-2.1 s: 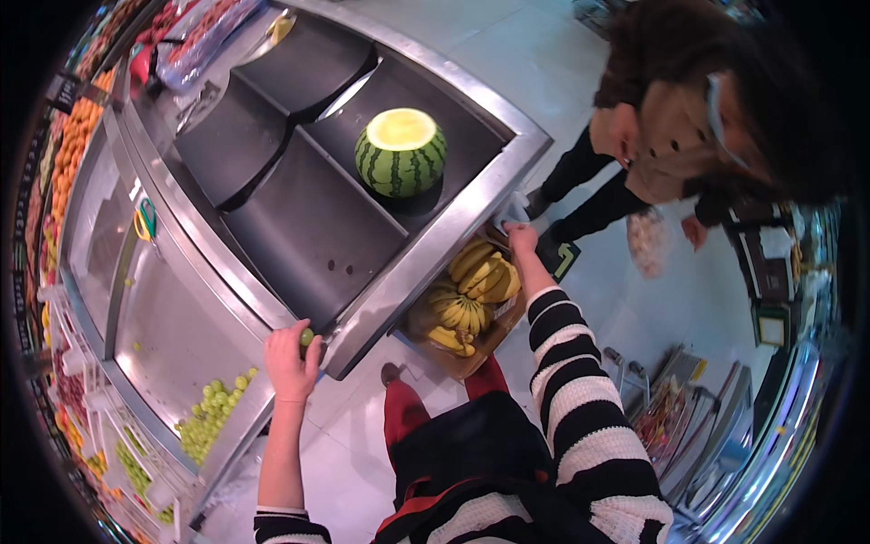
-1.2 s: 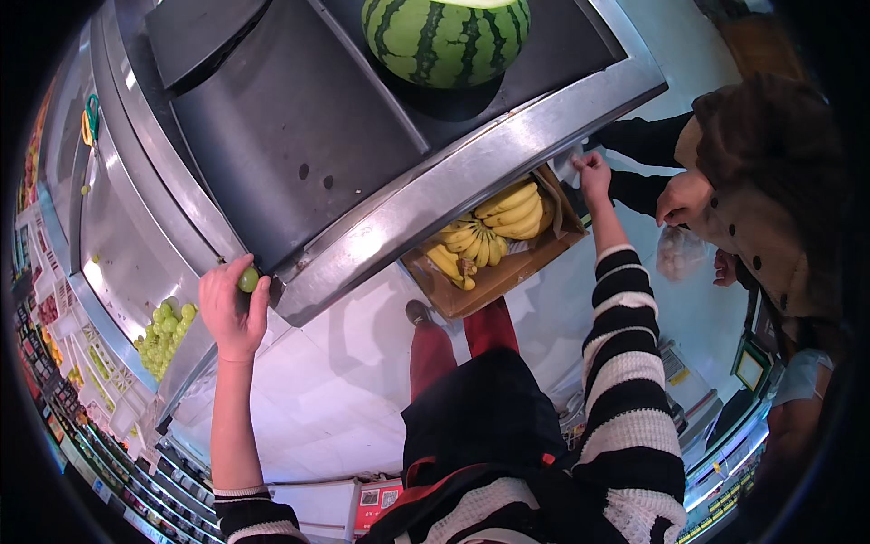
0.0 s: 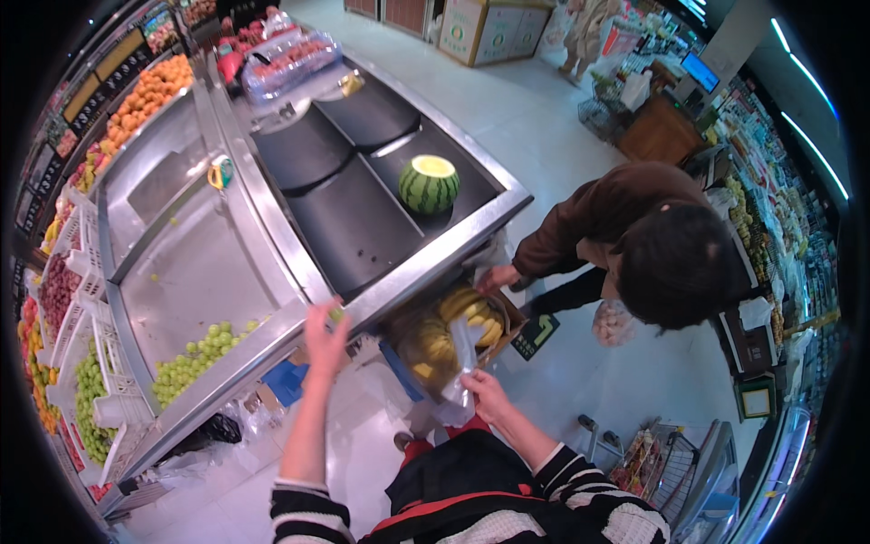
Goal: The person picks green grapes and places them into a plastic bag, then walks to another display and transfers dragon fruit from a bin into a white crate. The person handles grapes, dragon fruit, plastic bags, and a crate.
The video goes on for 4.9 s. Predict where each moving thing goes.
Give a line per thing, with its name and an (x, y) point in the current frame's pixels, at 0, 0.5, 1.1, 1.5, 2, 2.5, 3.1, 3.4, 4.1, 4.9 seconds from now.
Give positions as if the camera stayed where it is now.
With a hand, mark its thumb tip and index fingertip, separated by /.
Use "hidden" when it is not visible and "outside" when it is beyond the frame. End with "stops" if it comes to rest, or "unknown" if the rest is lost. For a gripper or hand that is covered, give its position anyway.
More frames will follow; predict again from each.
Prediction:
single green grape: (336, 314) hidden hidden hidden hidden hidden hidden hidden (80, 402) hidden
clear plastic bag: (461, 370) (313, 463) (191, 376) (176, 369) (147, 380) (131, 396) (158, 351) (151, 326) (128, 334) (124, 340)
left hand: (346, 320)/(337, 305) (289, 457)/(293, 458) (147, 394)/(153, 396) (141, 353)/(144, 357) (168, 378)/(168, 371) (157, 382)/(164, 385) (153, 388)/(155, 394) (161, 390)/(160, 378) (66, 407)/(96, 397) (158, 349)/(157, 323)
right hand: (464, 378)/(460, 377) (297, 469)/(304, 463) (241, 280)/(251, 286) (269, 246)/(311, 211) (168, 365)/(172, 365) (165, 392)/(171, 387) (261, 281)/(251, 285) (245, 266)/(251, 268) (156, 345)/(161, 339) (150, 325)/(155, 318)

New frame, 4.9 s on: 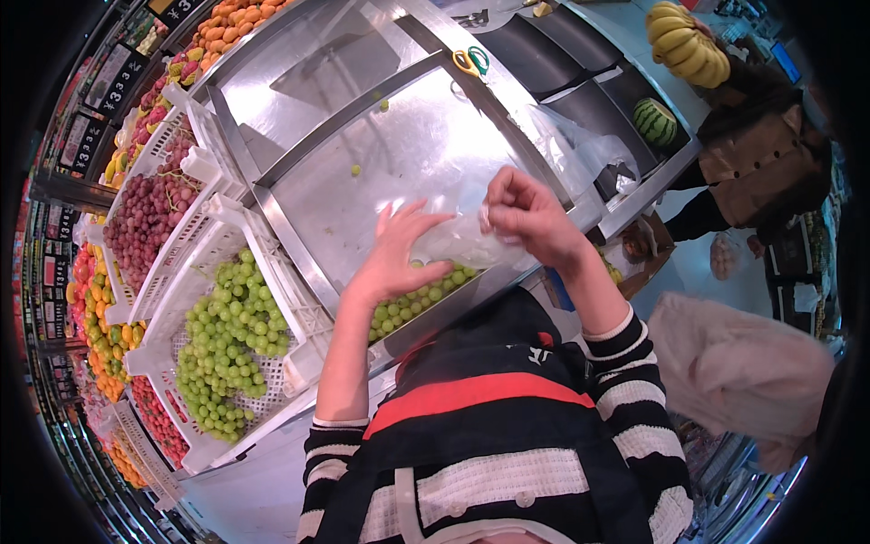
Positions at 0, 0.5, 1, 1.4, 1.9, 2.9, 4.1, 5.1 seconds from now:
clear plastic bag: (462, 239) (372, 206) (379, 211) (375, 214) (356, 239) (365, 238) stops
pile of loose green grapes: (415, 296) (415, 296) (420, 283) (396, 278) (395, 295) (395, 295) (406, 290) (382, 273)
left hand: (441, 254)/(446, 218) (356, 221)/(320, 213) (367, 254)/(353, 227) (359, 256)/(338, 228) (334, 291)/(317, 266) (371, 321)/(356, 304) (447, 276)/(425, 250) (358, 263)/(338, 248)
right hand: (496, 217)/(499, 207) (482, 239)/(487, 208) (459, 231)/(469, 216) (380, 213)/(380, 215) (381, 224)/(379, 212) (462, 253)/(465, 247) (454, 271)/(453, 239) (420, 222)/(413, 213)

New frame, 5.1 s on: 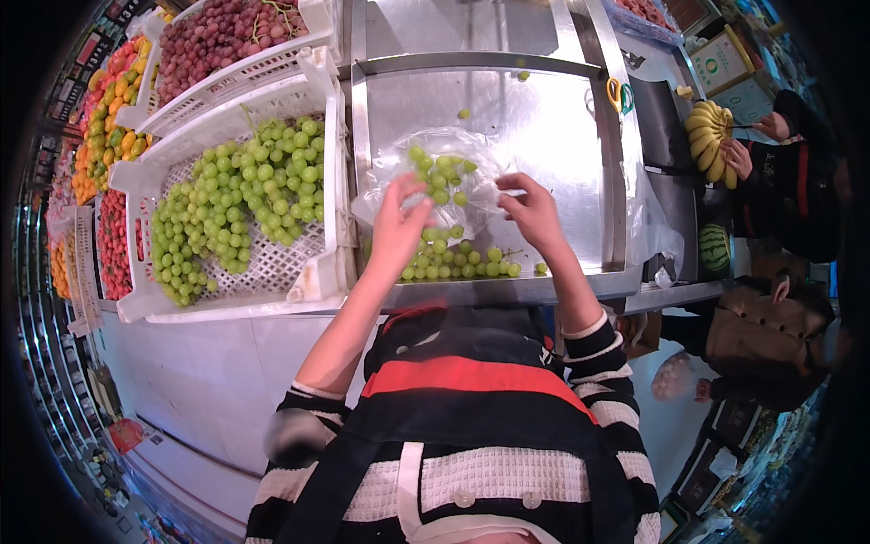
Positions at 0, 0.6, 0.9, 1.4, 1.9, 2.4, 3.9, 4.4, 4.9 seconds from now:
pile of loose green grapes: (446, 224) (442, 246) (444, 247) (442, 231) (441, 226) (442, 219) (450, 175) (449, 187) (448, 182)
left hand: (428, 201)/(412, 173) (446, 251)/(446, 237) (460, 241)/(463, 226) (429, 196)/(416, 174) (424, 267)/(418, 233) (436, 269)/(423, 231) (426, 262)/(420, 238) (428, 273)/(418, 234) (445, 245)/(439, 205)
right hand: (501, 199)/(499, 186) (550, 239)/(549, 229) (523, 229)/(521, 216) (493, 274)/(494, 255) (471, 224)/(471, 206) (463, 265)/(466, 238) (504, 222)/(501, 201) (441, 276)/(438, 239) (456, 251)/(449, 218)

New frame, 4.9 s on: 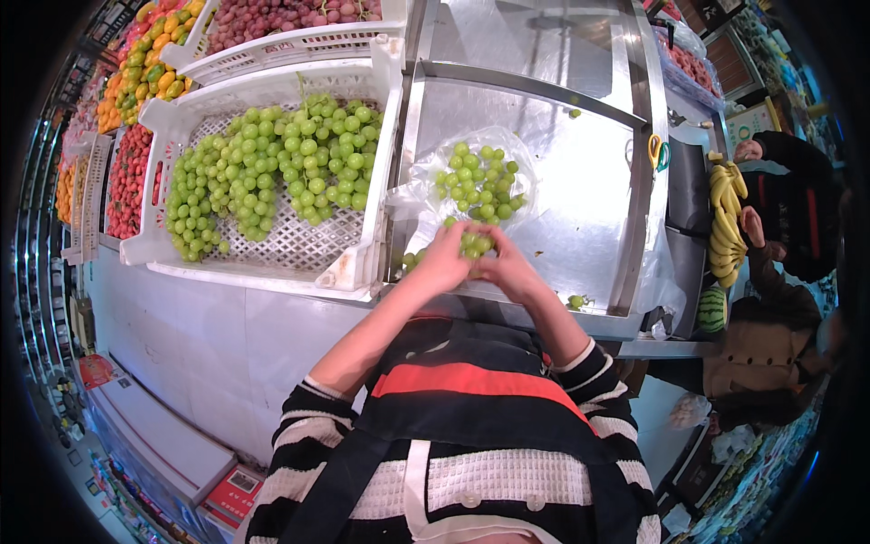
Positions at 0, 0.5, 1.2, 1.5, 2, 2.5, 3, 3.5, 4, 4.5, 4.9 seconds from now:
clear plastic bag: (470, 180) (470, 180) (470, 180) (470, 180) (470, 180) (475, 184) (474, 185) (484, 183) (483, 178) (463, 214) (447, 231)
pile of loose green grapes: (478, 197) (471, 196) (478, 187) (480, 177) (479, 183) (479, 183) (479, 183) (479, 183) (479, 183) (470, 230) (458, 237)
left hand: (462, 256)/(464, 217) (406, 279)/(408, 246) (449, 276)/(444, 240) (475, 199)/(465, 157) (445, 275)/(443, 263) (444, 217)/(402, 195) (418, 205)/(419, 209) (425, 197)/(427, 208) (415, 209)/(420, 212) (427, 249)/(436, 244) (399, 256)/(421, 246)
right hand: (473, 264)/(472, 231) (452, 272)/(446, 247) (446, 265)/(444, 247) (496, 187)/(499, 165) (545, 294)/(549, 286) (511, 202)/(520, 194) (567, 130)/(570, 112) (540, 140)/(539, 128) (474, 120)/(474, 104) (424, 194)/(419, 187) (509, 134)/(508, 126)

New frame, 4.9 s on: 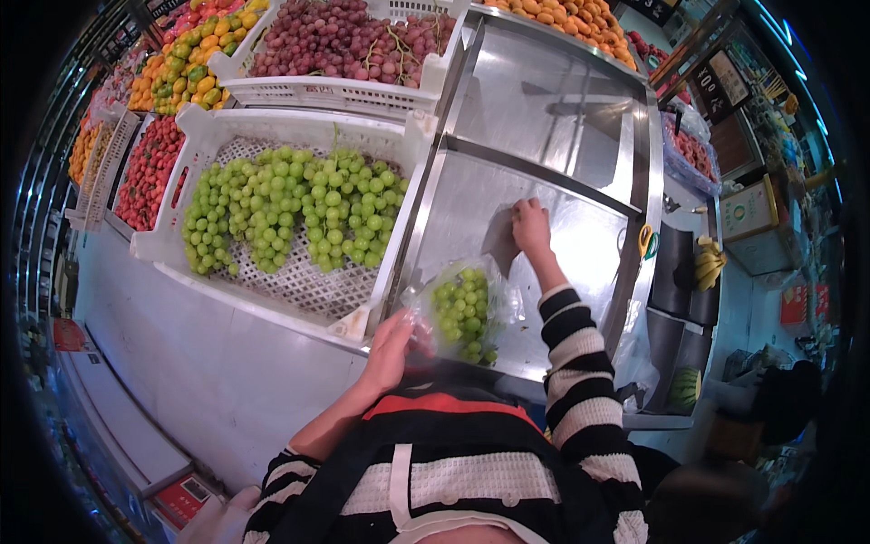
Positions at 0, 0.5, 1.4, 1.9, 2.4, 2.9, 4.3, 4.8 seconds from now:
clear plastic bag: (459, 310) (464, 317) (460, 315) (478, 327) (501, 350) (484, 366) (505, 366) (498, 381)
pile of loose green grapes: (462, 310) (467, 314) (462, 312) (476, 324) (487, 350) (453, 377) (500, 378) (501, 384)
left hand: (407, 319)/(428, 313) (397, 313)/(422, 299) (396, 311)/(415, 293) (402, 310)/(416, 285) (453, 356)/(488, 329) (542, 388)/(536, 374) (465, 308)/(439, 303) (501, 331)/(488, 326)
right hand: (517, 215)/(517, 207) (503, 312)/(507, 305) (508, 316)/(513, 319) (570, 309)/(568, 317) (600, 343)/(596, 349) (546, 363)/(544, 351) (568, 342)/(566, 331) (501, 324)/(491, 293)

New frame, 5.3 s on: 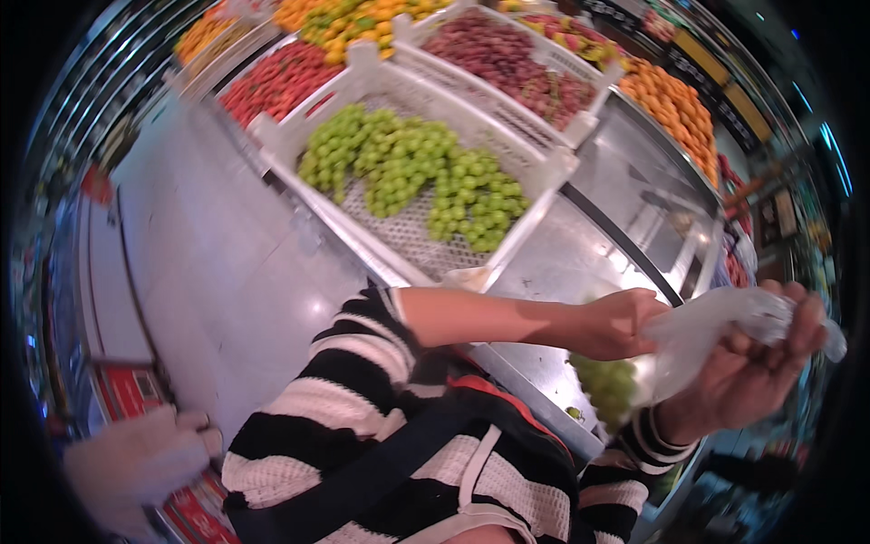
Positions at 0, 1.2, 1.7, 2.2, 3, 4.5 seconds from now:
clear plastic bag: (646, 354) (448, 240) (440, 242) (440, 242) (440, 242) hidden
pile of loose green grapes: (605, 381) (429, 235) (417, 236) (417, 236) (417, 236) hidden
green grape with stem: (574, 413) (574, 413) (559, 405) (547, 406) (489, 465) hidden
left hand: (653, 354)/(666, 330) (408, 235)/(421, 186) (530, 374)/(546, 366) (544, 401)/(541, 395) (497, 458)/(499, 457) unknown
right hand: (815, 336)/(787, 354) (625, 383)/(624, 386) (560, 402)/(564, 403) (550, 416)/(558, 407) (507, 511)/(512, 508) outside

